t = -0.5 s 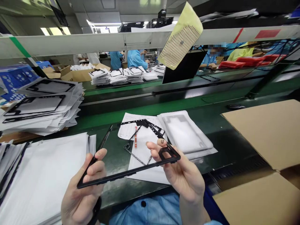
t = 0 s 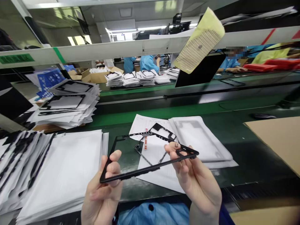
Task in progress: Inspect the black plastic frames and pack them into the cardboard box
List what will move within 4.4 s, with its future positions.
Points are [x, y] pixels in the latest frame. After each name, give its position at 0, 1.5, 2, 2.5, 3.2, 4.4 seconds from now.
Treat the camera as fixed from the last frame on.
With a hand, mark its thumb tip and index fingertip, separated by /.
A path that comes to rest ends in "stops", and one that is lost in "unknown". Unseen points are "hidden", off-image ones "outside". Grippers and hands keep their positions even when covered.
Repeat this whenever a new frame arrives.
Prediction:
black plastic frame: [143, 156] [128, 164] [126, 164] [136, 161] [137, 156] [131, 145]
left hand: [110, 162]/[107, 159] [97, 166]/[99, 151] [97, 161]/[96, 159] [98, 148]/[99, 150] [82, 167]/[107, 152] [101, 129]/[110, 136]
right hand: [191, 151]/[177, 144] [180, 145]/[181, 153] [180, 146]/[182, 153] [185, 148]/[184, 158] [178, 139]/[180, 140] [161, 155]/[158, 159]

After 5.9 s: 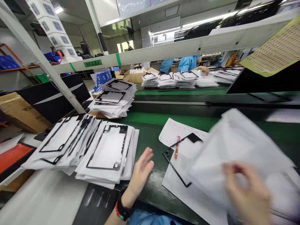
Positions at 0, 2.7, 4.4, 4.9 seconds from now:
black plastic frame: hidden [200, 187] [181, 192] [187, 188]
white foam sheet: [239, 159] [115, 156] stops
right hand: [221, 167]/[227, 167] [242, 204]/[230, 201] outside unknown

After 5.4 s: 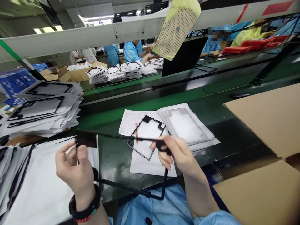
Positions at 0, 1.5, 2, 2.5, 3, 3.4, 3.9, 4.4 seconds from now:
black plastic frame: [126, 162] [132, 149] [142, 144] [144, 148] [105, 156] [104, 160] [117, 155] [133, 154]
right hand: [163, 139]/[151, 150] [179, 161]/[162, 143] [188, 149]/[171, 135] [189, 147]/[173, 129] [170, 134]/[170, 132] [168, 137]/[171, 134] [162, 128]/[169, 131] [162, 140]/[166, 141]

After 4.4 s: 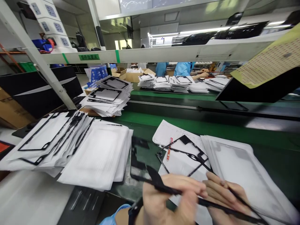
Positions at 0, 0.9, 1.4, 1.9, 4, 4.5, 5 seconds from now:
black plastic frame: [192, 181] [179, 149] [107, 147] [101, 153] hidden hidden hidden
black plastic frame: hidden hidden hidden hidden [239, 216] outside [218, 200]
white foam sheet: [241, 172] [241, 172] [246, 172] [252, 173] [87, 165] stops
left hand: [183, 187]/[198, 187] [156, 171]/[154, 166] [92, 162]/[88, 161] [123, 154]/[117, 146] unknown
right hand: [221, 182]/[224, 187] [197, 177]/[190, 179] unknown

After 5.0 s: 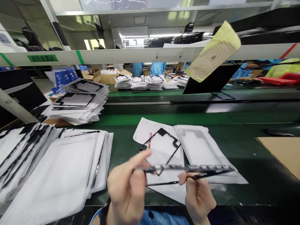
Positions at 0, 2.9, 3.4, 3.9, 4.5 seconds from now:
black plastic frame: [183, 173] [136, 186] [145, 144] [159, 155] [174, 159]
right hand: [188, 176]/[184, 173] outside/[187, 211] [192, 148]/[182, 157] [237, 193]/[201, 163] [236, 184]/[210, 165]

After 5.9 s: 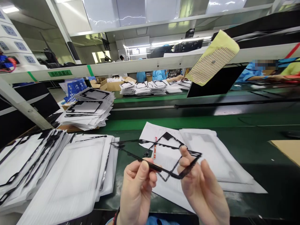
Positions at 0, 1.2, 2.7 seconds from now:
black plastic frame: [157, 156] [149, 163] [159, 148]
left hand: [147, 165]/[146, 160] [101, 180]/[138, 155] [140, 162]/[140, 151]
right hand: [205, 163]/[187, 150] [204, 153]/[224, 178] [180, 162]/[169, 163]

